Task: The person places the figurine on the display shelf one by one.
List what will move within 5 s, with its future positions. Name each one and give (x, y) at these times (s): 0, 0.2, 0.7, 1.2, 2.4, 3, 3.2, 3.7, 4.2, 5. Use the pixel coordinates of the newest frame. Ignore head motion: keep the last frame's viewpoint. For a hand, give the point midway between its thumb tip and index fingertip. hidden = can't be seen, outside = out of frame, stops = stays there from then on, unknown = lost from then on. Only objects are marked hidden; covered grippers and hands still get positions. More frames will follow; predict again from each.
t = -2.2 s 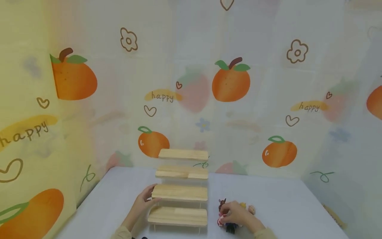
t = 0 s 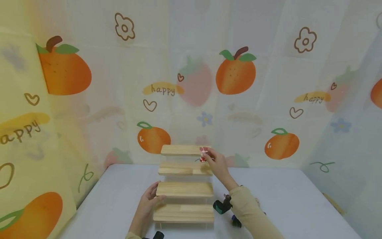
pink piglet figurine: (203, 155) (199, 152) (187, 146) (177, 147) (170, 145) stops
right hand: (199, 151) (195, 149) (183, 142) (172, 143) (166, 141) (167, 142) (166, 142) (168, 142) (176, 146) (203, 152)

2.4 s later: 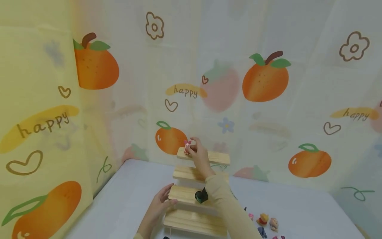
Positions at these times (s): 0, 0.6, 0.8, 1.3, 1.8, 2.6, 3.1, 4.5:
right hand: (184, 143) (184, 144) (184, 144) (186, 145) (195, 150) (223, 160) (240, 174) (238, 204)

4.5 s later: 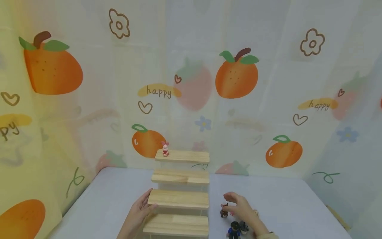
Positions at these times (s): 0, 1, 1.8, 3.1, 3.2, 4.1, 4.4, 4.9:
brown reindeer figurine: (224, 211) (224, 212) (221, 197) (195, 167) (194, 164) (184, 154) (180, 153) (178, 151)
right hand: (219, 201) (221, 208) (216, 194) (193, 161) (191, 159) (181, 148) (178, 146) (176, 144)

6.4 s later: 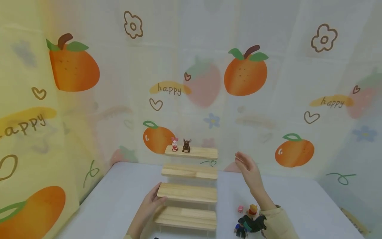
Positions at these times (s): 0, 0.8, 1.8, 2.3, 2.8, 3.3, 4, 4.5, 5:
toy man in blue top and black cap: (240, 229) (240, 229) (240, 229) (241, 224) (247, 208) (246, 193) (235, 174) (220, 155) (203, 151)
right hand: (232, 157) (236, 208) (238, 221) (238, 217) (245, 200) (245, 188) (234, 169) (218, 150) (203, 145)

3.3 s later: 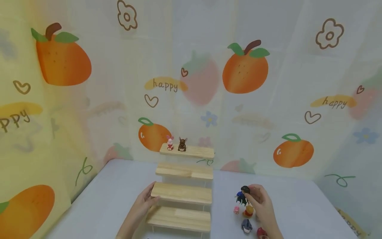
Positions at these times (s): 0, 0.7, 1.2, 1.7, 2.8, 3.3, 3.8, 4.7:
toy man in blue top and black cap: (242, 195) (231, 175) (217, 155) (200, 150) (195, 148) stops
right hand: (242, 189) (230, 170) (215, 150) (199, 145) (193, 142) (193, 142) (196, 142) (238, 168)

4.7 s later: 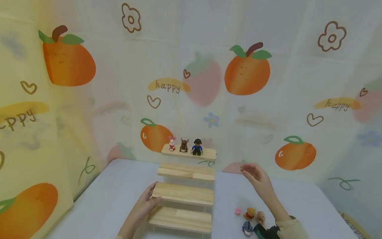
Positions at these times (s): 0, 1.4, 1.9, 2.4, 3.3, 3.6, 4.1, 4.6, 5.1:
pink bear cake figurine: hidden hidden hidden (262, 222) (226, 163) (220, 155) (214, 154) (211, 152) (211, 151)

